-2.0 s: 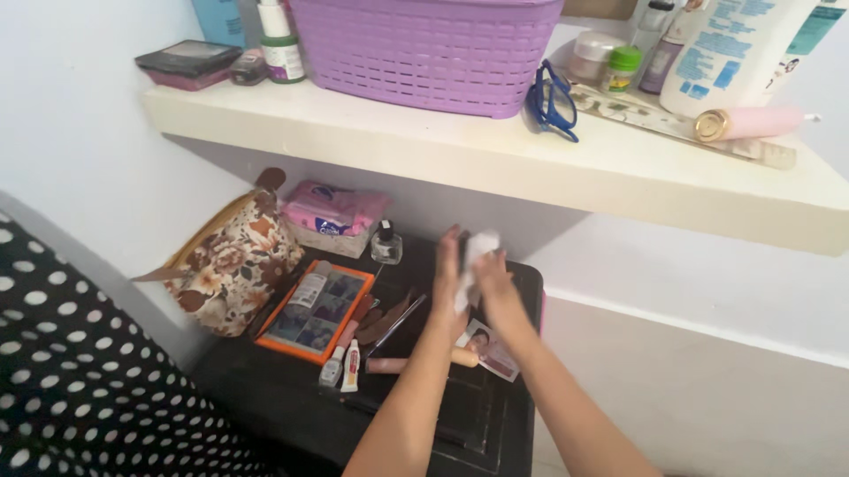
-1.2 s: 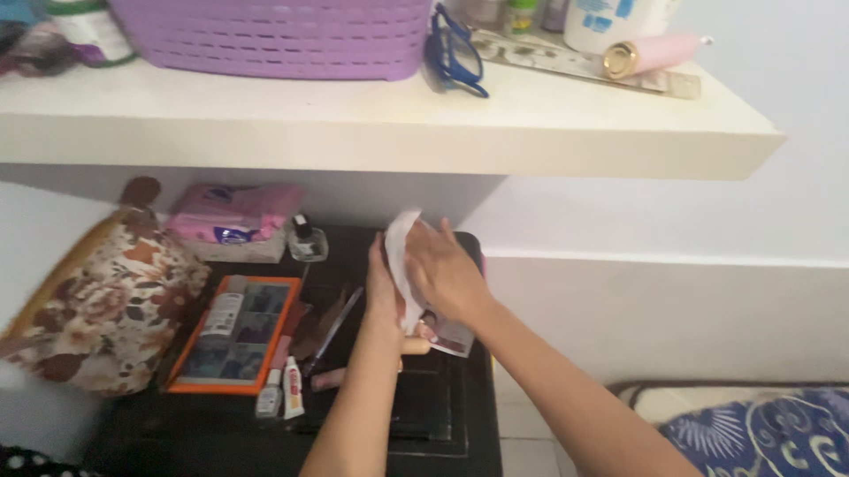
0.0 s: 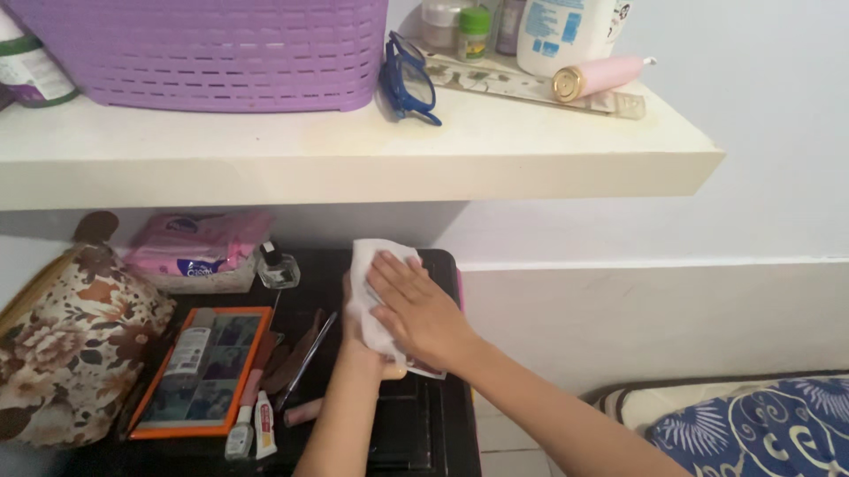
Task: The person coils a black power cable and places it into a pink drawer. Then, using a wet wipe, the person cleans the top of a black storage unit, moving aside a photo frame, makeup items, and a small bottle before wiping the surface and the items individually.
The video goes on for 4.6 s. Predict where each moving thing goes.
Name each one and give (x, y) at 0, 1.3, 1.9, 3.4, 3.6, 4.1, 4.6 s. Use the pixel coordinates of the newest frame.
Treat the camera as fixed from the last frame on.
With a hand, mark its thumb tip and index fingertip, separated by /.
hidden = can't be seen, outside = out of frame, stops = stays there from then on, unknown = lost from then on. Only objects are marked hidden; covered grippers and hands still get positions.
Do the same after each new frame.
white wet wipe: (373, 285) (392, 267) (408, 256) (428, 263) (410, 253) (402, 252) (324, 278)
round black jar: hidden hidden hidden (384, 254) (331, 243) (319, 251) hidden
small pink bottle with clear cap: (190, 347) (190, 347) (190, 347) (190, 347) (190, 347) (190, 347) (238, 320)
left hand: (373, 252)/(404, 252) (382, 260)/(407, 252) (378, 257)/(393, 241) (408, 268)/(362, 242) (360, 252)/(302, 224) (348, 274)/(309, 241) (199, 306)/(189, 305)
right hand: (385, 300)/(380, 271) (417, 251)/(407, 245) (426, 245)/(418, 233) (415, 244)/(393, 244) (417, 247)/(394, 246) (412, 242)/(386, 244) (330, 265)/(305, 268)

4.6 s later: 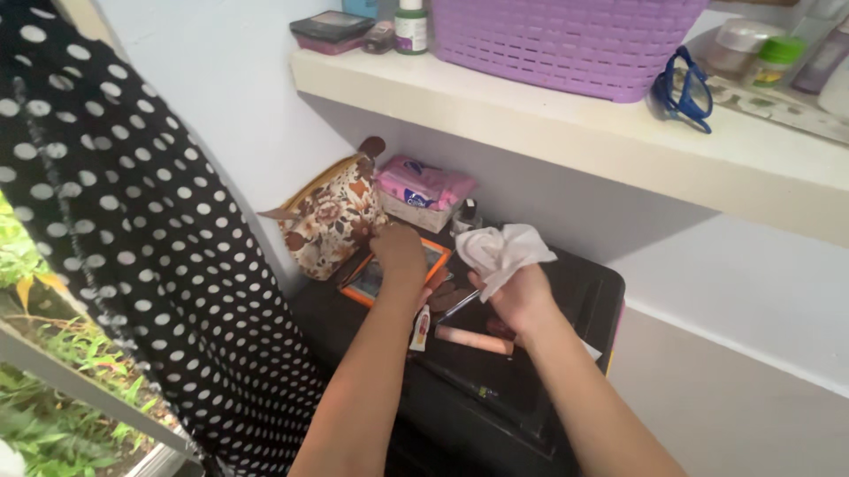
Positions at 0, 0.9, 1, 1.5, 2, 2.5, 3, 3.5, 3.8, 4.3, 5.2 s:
white wet wipe: (503, 252) (541, 270) (538, 273) (573, 283) (608, 293) (651, 427) (642, 374) (582, 288) (546, 276) (520, 263) (447, 254)
small pink bottle with clear cap: (431, 252) (520, 239) (523, 235) (548, 234) (577, 247) hidden hidden hidden hidden hidden hidden
long brown hair clip: (447, 297) (447, 297) (447, 297) (447, 297) (447, 297) (447, 297) (447, 297) (447, 297) (462, 273) (420, 192) (400, 170)
left hand: (410, 240)/(403, 237) (524, 223)/(520, 201) (530, 223)/(527, 196) (536, 208)/(533, 191) (575, 230)/(564, 204) (651, 341)/(651, 340) (628, 336)/(622, 332) (457, 269)/(454, 265) (447, 266)/(445, 265) (429, 188)/(426, 195) (407, 249)/(390, 238)
right hand: (512, 243)/(492, 239) (553, 259)/(524, 254) (542, 262)/(526, 254) (572, 261)/(560, 251) (622, 275)/(600, 259) (639, 401)/(656, 386) (655, 364)/(641, 371) (611, 277)/(582, 267) (570, 265)/(547, 255) (538, 250)/(520, 242) (465, 236)/(453, 237)

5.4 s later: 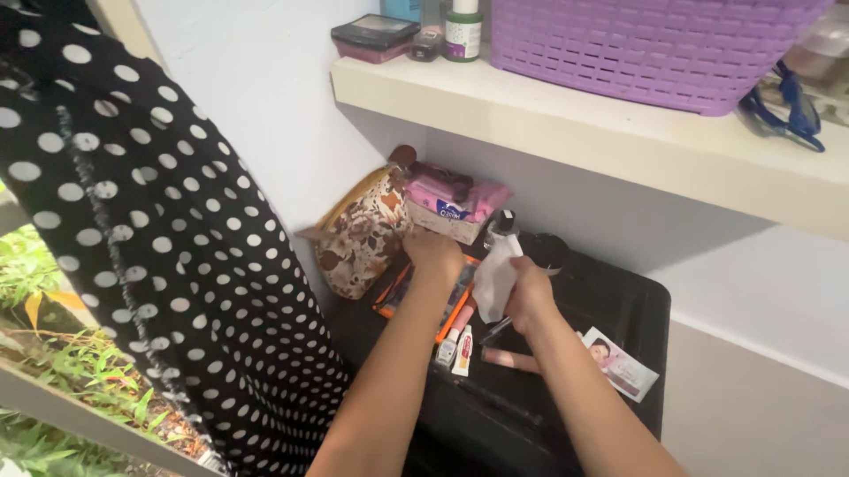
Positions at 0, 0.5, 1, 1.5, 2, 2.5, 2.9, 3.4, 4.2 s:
white wet wipe: (495, 277) (500, 279) (493, 275) (556, 263) (643, 262) (653, 264) (670, 259) (667, 253) (644, 265)
thin dark-rimmed eyeglasses: (389, 285) (413, 277) (441, 268) (473, 258) (604, 254) (654, 258) (674, 260) (671, 252) (641, 230)
left hand: (454, 253)/(442, 247) (436, 232)/(431, 232) (416, 254)/(410, 252) (489, 225)/(486, 233) (593, 272)/(585, 254) (640, 276)/(628, 270) (659, 287)/(656, 267) (662, 265)/(648, 260) (627, 231)/(616, 232)
right hand: (514, 259)/(499, 261) (519, 265)/(503, 272) (514, 262)/(497, 264) (585, 251)/(562, 240) (665, 257)/(627, 243) (649, 277)/(659, 273) (673, 263)/(670, 269) (670, 253)/(656, 257) (645, 269)/(625, 277)

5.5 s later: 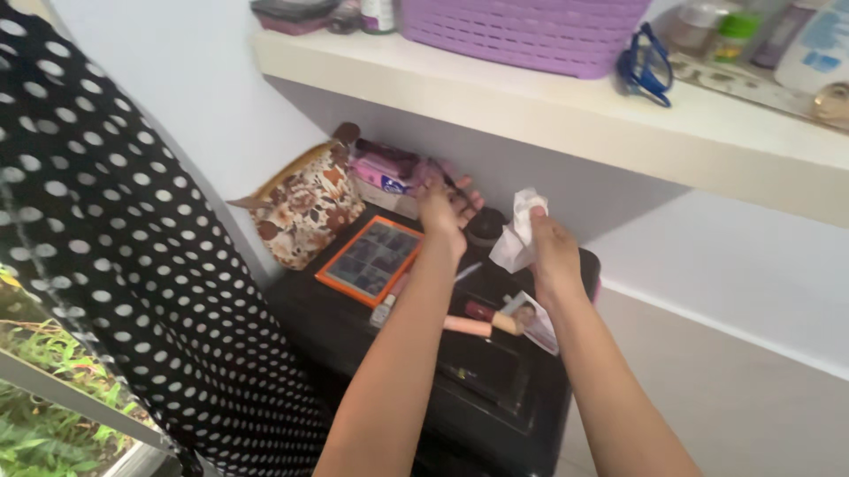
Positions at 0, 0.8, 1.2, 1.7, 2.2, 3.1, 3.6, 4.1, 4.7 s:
white wet wipe: (519, 231) (485, 222) (427, 238) (434, 246) (430, 264) (493, 233) (622, 258) (688, 256) (688, 299)
thin dark-rimmed eyeglasses: (455, 192) (418, 182) (397, 179) stops
orange photo frame: (374, 261) (374, 261) (374, 261) (374, 261) (374, 261) (504, 248) (644, 290) (703, 321) (655, 295)
left hand: (438, 183)/(445, 180) (404, 167)/(402, 169) (385, 171)/(380, 170) (376, 228)/(372, 226) (374, 230)/(367, 227) (469, 220)/(468, 215) (597, 244)/(594, 226) (657, 268)/(642, 242) (608, 248)/(600, 230)
right hand: (537, 212)/(521, 225) (505, 199)/(488, 206) (440, 219)/(426, 231) (450, 231)/(440, 238) (447, 248)/(430, 254) (498, 243)/(508, 234) (625, 297)/(617, 275) (687, 288)/(682, 267) (682, 328)/(680, 304)

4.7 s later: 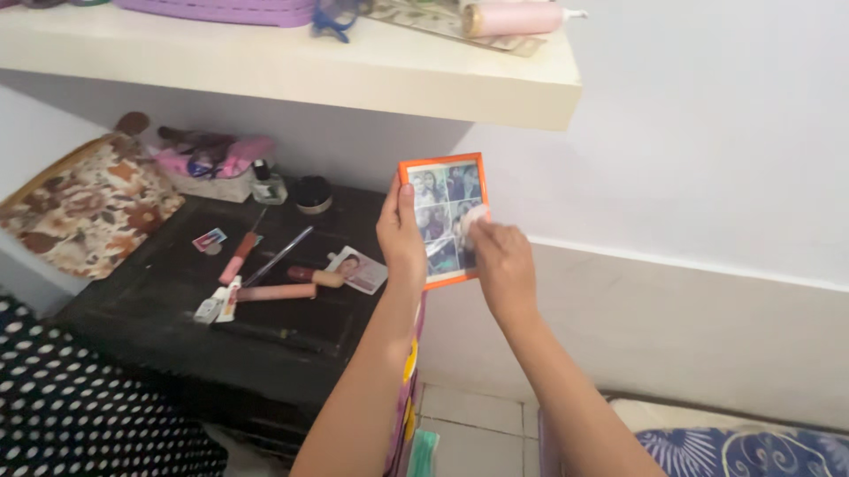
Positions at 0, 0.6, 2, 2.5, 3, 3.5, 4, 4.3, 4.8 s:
white wet wipe: (475, 220) (496, 182) (476, 217) (481, 185) (444, 210) (347, 263) (263, 216) (218, 245) (239, 214)
orange photo frame: (446, 221) (472, 227) (445, 209) (458, 236) (451, 225) (298, 217) (151, 187) (116, 170) (103, 161)
left hand: (407, 187)/(406, 172) (433, 187)/(432, 173) (408, 169)/(406, 154) (421, 190)/(421, 175) (404, 184)/(405, 170) (236, 192)/(234, 172) (68, 158)/(104, 159) (27, 135)/(67, 133) (23, 137)/(68, 139)
right hand: (476, 246)/(469, 226) (491, 221)/(487, 195) (473, 257)/(466, 227) (470, 241)/(461, 200) (440, 270)/(427, 231) (362, 282)/(348, 271) (267, 204)/(265, 190) (188, 213)/(171, 215) (212, 198)/(204, 199)

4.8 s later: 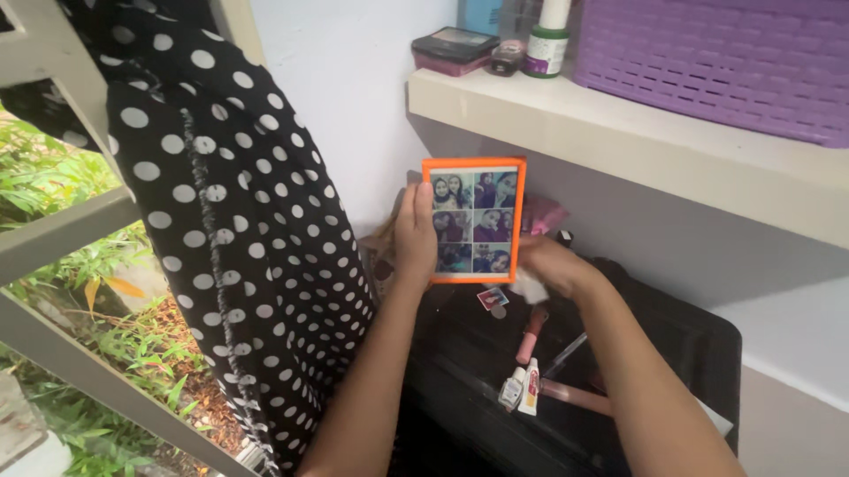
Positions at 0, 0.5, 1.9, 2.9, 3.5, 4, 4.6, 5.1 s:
white wet wipe: (529, 284) (521, 318) (556, 316) outside outside outside (801, 309) (650, 363)
orange photo frame: (472, 221) (471, 232) (503, 253) (520, 255) stops
left hand: (421, 190)/(439, 193) (430, 205)/(438, 208) (489, 232)/(474, 211) outside outside outside (797, 330)/(779, 321) (632, 319)/(627, 314)
right hand: (510, 262)/(496, 259) (499, 322)/(489, 303) (535, 300)/(543, 290) outside outside outside (817, 288)/(781, 287) (671, 349)/(648, 345)

